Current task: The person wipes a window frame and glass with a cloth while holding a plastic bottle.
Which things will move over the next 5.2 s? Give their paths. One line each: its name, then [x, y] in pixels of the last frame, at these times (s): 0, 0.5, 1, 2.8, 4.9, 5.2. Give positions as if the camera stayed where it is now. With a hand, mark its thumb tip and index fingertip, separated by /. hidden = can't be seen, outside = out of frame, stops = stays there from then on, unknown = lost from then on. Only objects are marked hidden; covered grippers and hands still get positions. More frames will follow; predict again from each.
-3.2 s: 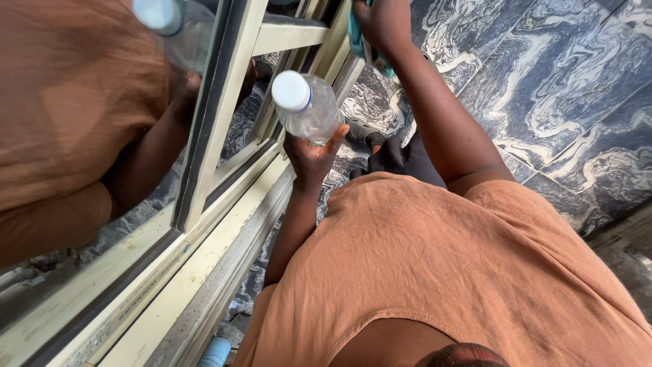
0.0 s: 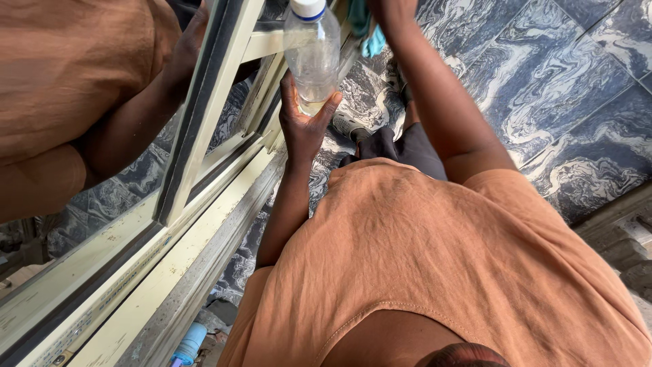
clear plastic bottle with white cap: [312, 55] [311, 50] [310, 51] [303, 60] [322, 52] [329, 51]
teal cloth: hidden hidden [371, 4] [347, 53] hidden hidden
left hand: [340, 96]/[301, 65] [341, 91]/[297, 59] [340, 91]/[295, 60] [334, 90]/[288, 63] [359, 81]/[316, 60] [365, 77]/[316, 56]

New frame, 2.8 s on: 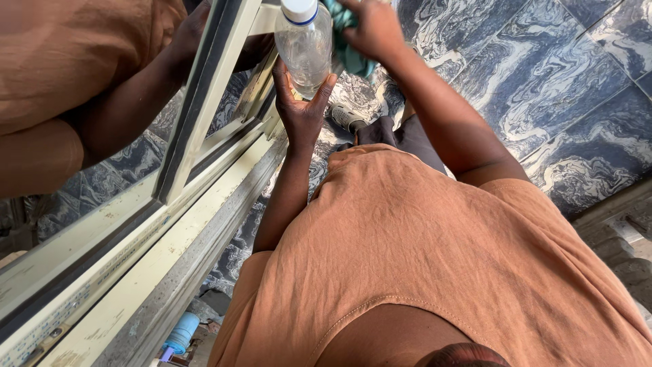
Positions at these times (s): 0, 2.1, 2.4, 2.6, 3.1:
clear plastic bottle with white cap: [304, 48] [323, 40] [331, 39] [314, 34] [293, 34]
teal cloth: [349, 43] hidden hidden hidden [382, 17]
left hand: [335, 79]/[288, 51] [360, 71]/[317, 49] [367, 68]/[316, 44] [354, 61]/[303, 39] [330, 65]/[284, 42]

